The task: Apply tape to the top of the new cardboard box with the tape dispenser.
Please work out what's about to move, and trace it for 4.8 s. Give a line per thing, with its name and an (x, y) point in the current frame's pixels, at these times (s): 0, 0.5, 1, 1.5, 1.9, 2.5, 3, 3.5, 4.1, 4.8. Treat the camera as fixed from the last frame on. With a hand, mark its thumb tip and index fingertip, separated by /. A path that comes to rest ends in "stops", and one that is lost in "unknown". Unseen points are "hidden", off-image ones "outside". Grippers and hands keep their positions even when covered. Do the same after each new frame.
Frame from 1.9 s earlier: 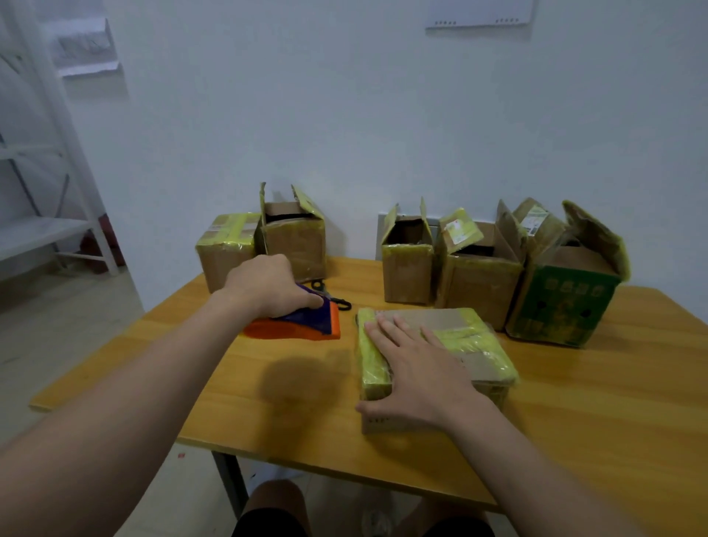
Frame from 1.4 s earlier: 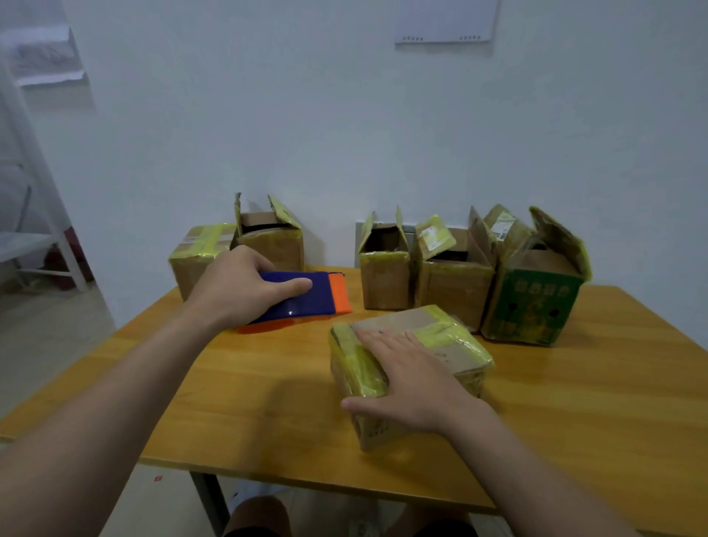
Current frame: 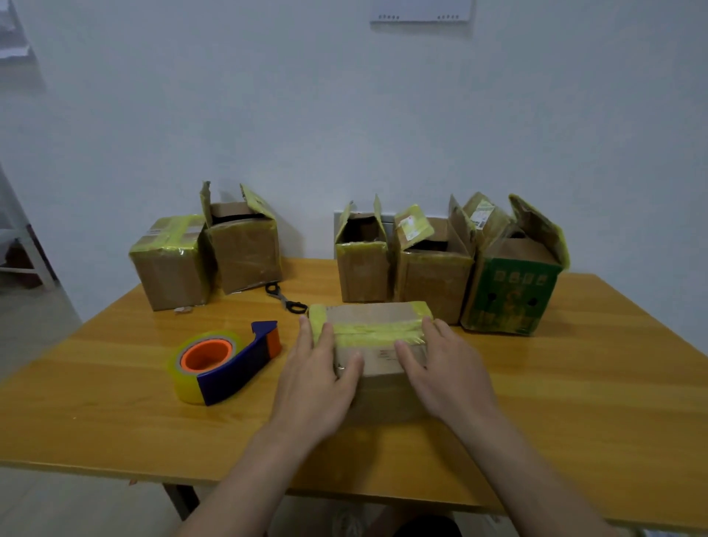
blue and orange tape dispenser: (223, 364) (223, 364) (223, 364) (223, 364) (223, 364) (223, 364) (223, 364) (232, 349) (283, 336) (307, 343)
closed cardboard box with yellow tape: (372, 352) (373, 355) (375, 355) (371, 352) (396, 379) (354, 363) (359, 357) stops
left hand: (361, 349)/(326, 313) (354, 342)/(335, 321) (380, 347)/(379, 329) (372, 352)/(352, 324) (339, 351)/(341, 349) (350, 385)/(352, 355) (307, 362)/(307, 339) (246, 343)/(233, 325) (284, 338)/(287, 305) (323, 320)/(323, 311)
right hand: (397, 339)/(425, 312) (379, 352)/(404, 309) (367, 382)/(376, 328) (361, 386)/(375, 325) (351, 367)/(375, 328) (358, 387)/(348, 356) (378, 379)/(368, 351) (376, 350)/(369, 343) (359, 293)/(342, 299) (377, 312)/(375, 310)

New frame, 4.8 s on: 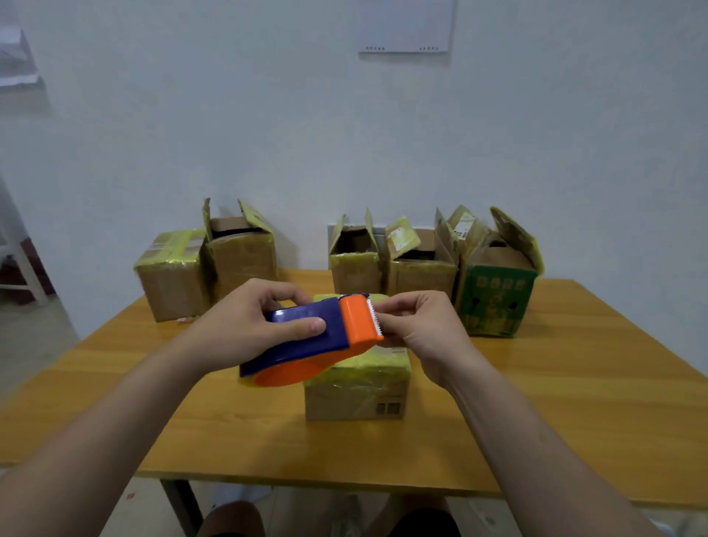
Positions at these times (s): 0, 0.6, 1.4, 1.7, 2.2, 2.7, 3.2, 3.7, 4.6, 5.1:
blue and orange tape dispenser: (306, 342) (258, 346) (248, 358) (252, 356) (255, 358) (255, 359) (230, 367) (223, 365) (236, 362) (227, 367)
left hand: (321, 320)/(321, 313) (283, 328)/(289, 318) (278, 339)/(281, 327) (284, 336)/(284, 324) (288, 339)/(287, 329) (280, 342)/(280, 332) (254, 353)/(258, 342) (241, 353)/(252, 344) (283, 346)/(259, 333) (270, 340)/(255, 339)
right hand: (368, 314)/(366, 313) (411, 348)/(407, 341) (402, 355)/(413, 323) (399, 355)/(412, 323) (400, 353)/(412, 321) (308, 400)/(333, 323) (309, 404)/(328, 327) (297, 417)/(306, 327) stops

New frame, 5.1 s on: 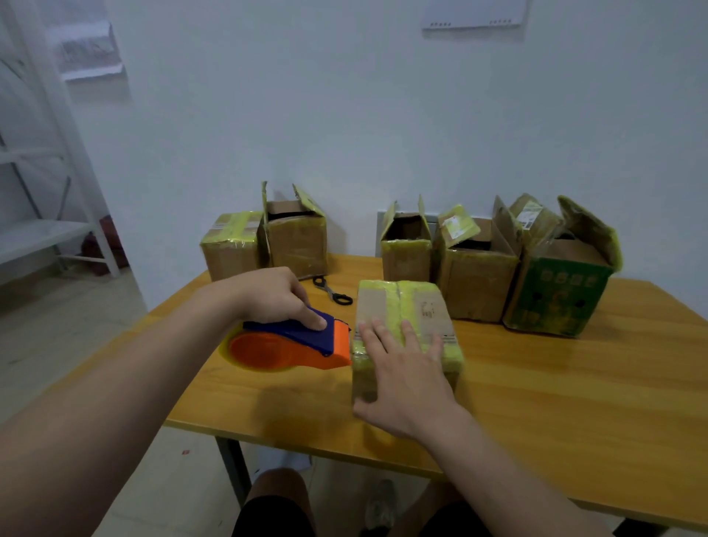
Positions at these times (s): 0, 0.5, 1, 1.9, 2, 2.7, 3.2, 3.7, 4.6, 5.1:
blue and orange tape dispenser: (285, 342) (280, 337) (262, 344) (275, 368) stops
closed cardboard box with yellow tape: (404, 341) (404, 341) (404, 341) (404, 341) (404, 341) (404, 341) (404, 341) (404, 341) (438, 361) (451, 355)
left hand: (328, 319)/(312, 317) (319, 328)/(307, 316) (300, 337)/(276, 317) (387, 340)/(387, 331) (413, 352)/(413, 336) (410, 358)/(407, 341) (384, 359)/(389, 338) (368, 359)/(376, 342) (408, 331)/(378, 295) (423, 335)/(402, 304)
right hand: (348, 396)/(361, 313) (347, 396)/(361, 312) (349, 397)/(362, 313) (422, 359)/(414, 340) (423, 363)/(419, 343) (423, 358)/(420, 346) (436, 360)/(430, 346) (452, 360)/(443, 347) (472, 335)/(473, 313) (493, 340)/(499, 328)

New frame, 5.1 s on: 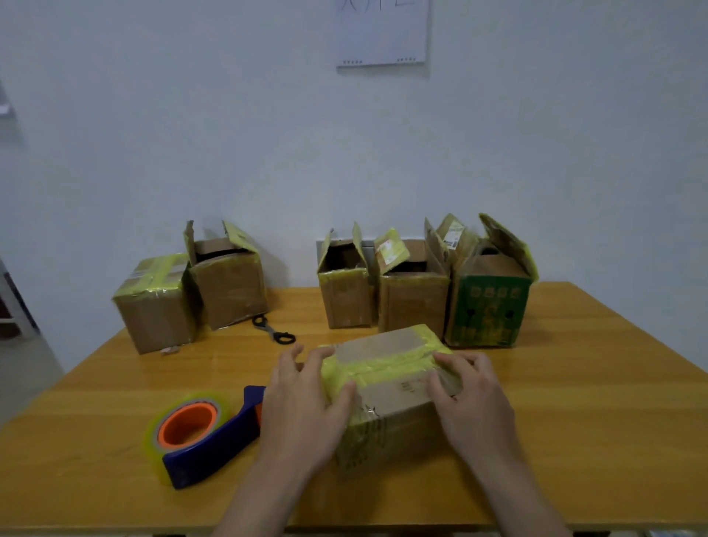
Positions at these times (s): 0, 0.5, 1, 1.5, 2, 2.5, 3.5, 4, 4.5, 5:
blue and orange tape dispenser: (205, 435) (205, 435) (205, 435) (214, 429) (234, 408) (285, 415) (238, 410) (257, 374) (260, 383) (263, 388)
closed cardboard box with yellow tape: (389, 390) (381, 395) (363, 391) (344, 369) stops
left hand: (358, 375)/(335, 342) (359, 376)/(367, 360) (358, 388)/(351, 358) (248, 432)/(214, 398) (242, 430)/(230, 366) (300, 428)/(290, 375) (262, 384)/(267, 362) (299, 356)/(289, 333) (304, 363)/(291, 338) (305, 365)/(291, 343)
right hand: (429, 367)/(435, 353) (429, 371)/(435, 350) (374, 420)/(395, 381) (352, 395)/(375, 359) (303, 375)/(300, 354) (352, 369)/(334, 380) (387, 372)/(382, 374) (396, 371)/(390, 372) (392, 369)/(391, 365) (356, 344)/(357, 322)

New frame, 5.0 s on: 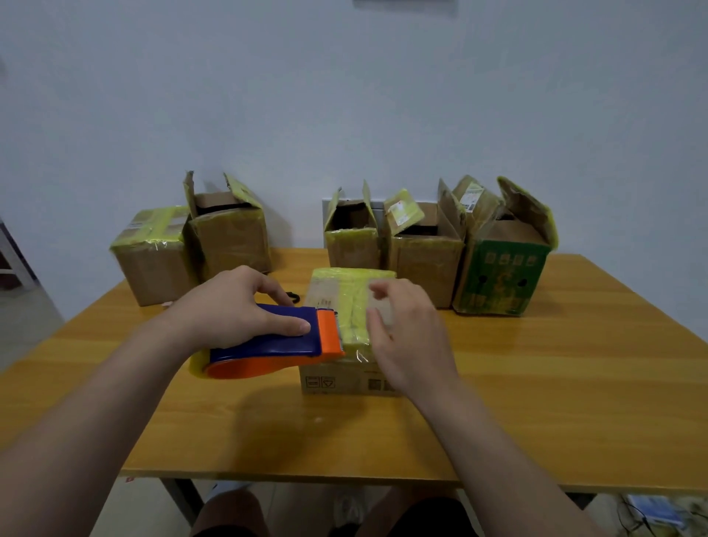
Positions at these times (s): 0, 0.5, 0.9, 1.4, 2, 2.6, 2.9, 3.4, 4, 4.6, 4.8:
blue and orange tape dispenser: (269, 342) (224, 346) (226, 343) (218, 331) (210, 340) (235, 342) (176, 345) (241, 362) (217, 375) stops
left hand: (314, 321)/(299, 299) (262, 320)/(256, 306) (267, 328)/(264, 311) (248, 316)/(251, 301) (241, 329)/(244, 313) (284, 331)/(261, 298) (221, 340)/(202, 304) (273, 356)/(250, 322) (350, 339)/(356, 319) (333, 339)/(338, 319) (315, 332)/(331, 316)
right hand: (367, 303)/(369, 280) (343, 311)/(350, 292) (311, 313)/(324, 291) (301, 322)/(323, 293) (301, 327)/(324, 293) (315, 315)/(326, 292) (315, 317)/(325, 293) (324, 307)/(323, 298) (358, 345)/(355, 328) (372, 343)/(373, 320) (395, 327)/(380, 314)

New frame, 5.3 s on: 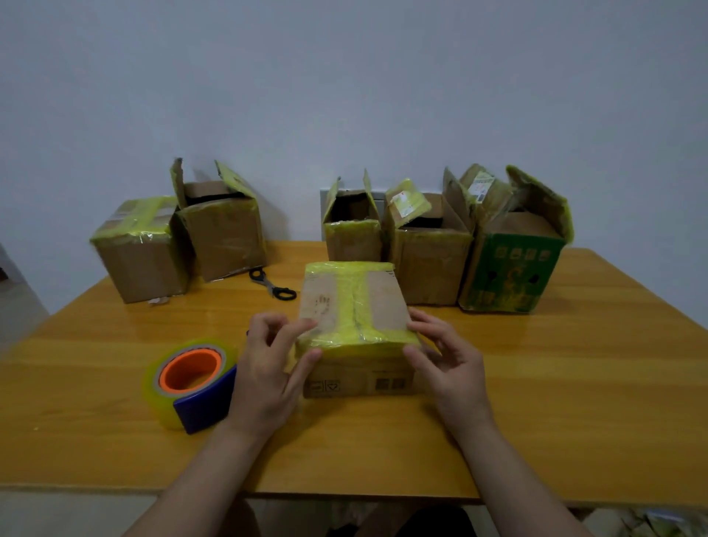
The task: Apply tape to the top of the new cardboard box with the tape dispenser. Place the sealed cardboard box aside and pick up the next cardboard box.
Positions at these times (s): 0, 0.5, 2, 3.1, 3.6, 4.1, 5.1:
closed cardboard box with yellow tape: (355, 329) (355, 329) (355, 329) (355, 329) (358, 331) (276, 218) (278, 261)
left hand: (315, 341)/(312, 320) (297, 348)/(306, 326) (344, 343)/(349, 325) (376, 349)/(371, 341) (340, 311)/(328, 299) (285, 222)/(259, 206) (233, 224)/(228, 196)
right hand: (407, 346)/(409, 324) (418, 351)/(417, 340) (379, 347)/(375, 326) (403, 365)/(397, 345) (382, 372)/(401, 298) (311, 274)/(331, 197) (278, 270)/(288, 245)

